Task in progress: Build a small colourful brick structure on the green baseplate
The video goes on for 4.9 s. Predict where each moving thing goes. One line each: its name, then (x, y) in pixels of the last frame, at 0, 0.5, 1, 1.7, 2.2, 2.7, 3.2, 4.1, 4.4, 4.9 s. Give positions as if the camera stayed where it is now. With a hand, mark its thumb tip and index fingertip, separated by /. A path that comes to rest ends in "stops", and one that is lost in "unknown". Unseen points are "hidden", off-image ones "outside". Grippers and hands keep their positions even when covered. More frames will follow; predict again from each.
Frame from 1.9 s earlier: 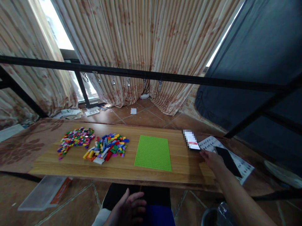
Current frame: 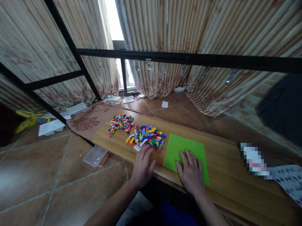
yellow rectangular brick: (128, 140) hidden hidden (159, 162) (168, 175) (166, 168) (159, 151) stops
orange brick: hidden hidden hidden (156, 163) (162, 180) (146, 156) (148, 149) (148, 152) stops
left hand: (154, 161)/(154, 150) (137, 150)/(130, 139) (136, 143)/(135, 138) (159, 170)/(159, 161) (164, 184)/(168, 180) (149, 159)/(150, 155) (146, 153)/(148, 146) (139, 137)/(138, 131) (140, 138)/(138, 131) (144, 141)/(142, 133)
right hand: (178, 163)/(181, 152) (179, 163)/(182, 154) (179, 163)/(182, 154) (175, 165)/(173, 159) (169, 178)/(165, 172) (164, 170)/(165, 164) (161, 153)/(159, 148) (166, 138)/(163, 136) (164, 140)/(162, 139) (159, 141)/(160, 140)

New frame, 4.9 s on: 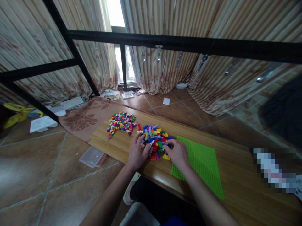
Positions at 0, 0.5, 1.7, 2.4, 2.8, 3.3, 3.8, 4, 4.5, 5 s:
light blue square brick: hidden hidden (164, 153) (177, 171) (193, 177) (194, 194) (194, 203) (193, 201) (190, 196) hidden
small purple brick: hidden hidden (168, 155) (173, 173) (175, 177) (180, 183) (189, 196) (188, 195) (186, 190) hidden
small lime green brick: hidden hidden hidden (168, 174) (169, 177) (175, 184) (175, 186) (177, 190) (166, 182) hidden
left hand: (149, 145)/(146, 136) (149, 145)/(146, 137) (166, 159)/(167, 148) (180, 179)/(176, 173) (178, 181)/(176, 174) (183, 191)/(181, 183) (179, 194)/(177, 180) (176, 196)/(177, 178) (167, 186)/(168, 177) (153, 146)/(158, 145)
right hand: (165, 145)/(166, 144) (166, 144)/(164, 143) (171, 157)/(168, 153) (178, 173)/(173, 171) (198, 173)/(191, 171) (183, 184)/(177, 183) (192, 185)/(183, 187) (182, 186)/(178, 193) (185, 180)/(182, 182) (165, 143)/(163, 142)

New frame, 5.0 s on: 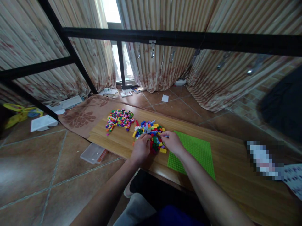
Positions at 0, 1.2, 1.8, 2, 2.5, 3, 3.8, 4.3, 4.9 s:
joined red and light blue bricks: hidden (157, 134) (162, 149) (164, 157) (160, 164) (161, 164) (148, 137) hidden hidden
lime green square brick: hidden (158, 138) (166, 151) (168, 160) (165, 167) (171, 161) hidden hidden hidden
left hand: (150, 141)/(154, 139) (154, 140)/(153, 133) (166, 157)/(163, 152) (166, 167)/(166, 155) (165, 168)/(165, 163) (159, 158)/(164, 159) (147, 139)/(149, 138) (142, 135)/(146, 132) (138, 123)/(140, 119)
right hand: (161, 138)/(159, 136) (161, 138)/(160, 136) (163, 155)/(162, 151) (164, 165)/(162, 161) (161, 172)/(159, 170) (171, 163)/(167, 163) (163, 138)/(161, 137) (159, 134)/(156, 130) (160, 124)/(152, 119)

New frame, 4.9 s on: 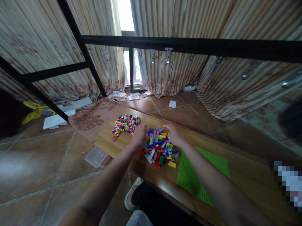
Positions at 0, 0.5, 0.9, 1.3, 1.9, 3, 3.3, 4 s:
joined red and lime bricks: hidden hidden hidden hidden (167, 155) (192, 184) (188, 186) hidden
narrow yellow brick: hidden hidden hidden hidden (162, 155) (167, 180) (167, 187) hidden
left hand: (146, 130)/(148, 126) (148, 131)/(151, 128) (146, 139)/(147, 133) (144, 136)/(146, 132) (166, 160)/(166, 150) (170, 180)/(167, 174) (173, 180)/(175, 180) (161, 143)/(160, 139)
right hand: (169, 133)/(161, 127) (171, 134)/(163, 131) (164, 140)/(160, 137) (165, 141)/(161, 137) (170, 160)/(167, 152) (197, 185)/(190, 181) (195, 185)/(189, 181) (169, 145)/(165, 142)

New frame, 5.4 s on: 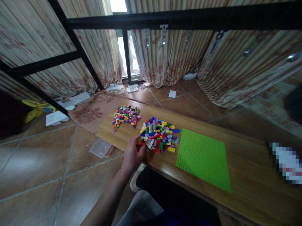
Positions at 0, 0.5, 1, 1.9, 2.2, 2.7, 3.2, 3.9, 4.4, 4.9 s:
yellow rectangular brick: (171, 149) (171, 149) (171, 149) (172, 150) (172, 152) (173, 152) (173, 152) (178, 150) (200, 161) (208, 149)
dark green brick: (161, 146) (161, 146) (161, 146) (161, 146) (161, 146) (161, 146) (163, 144) (169, 150) (187, 158) (198, 145)
left hand: (144, 146)/(142, 138) (151, 155)/(143, 138) (155, 150)/(145, 134) (157, 151)/(153, 144) (162, 149)/(158, 146) (162, 148)/(158, 146) (161, 147)/(159, 145) (164, 151)/(165, 148) (182, 160)/(184, 158) (191, 146)/(196, 143)

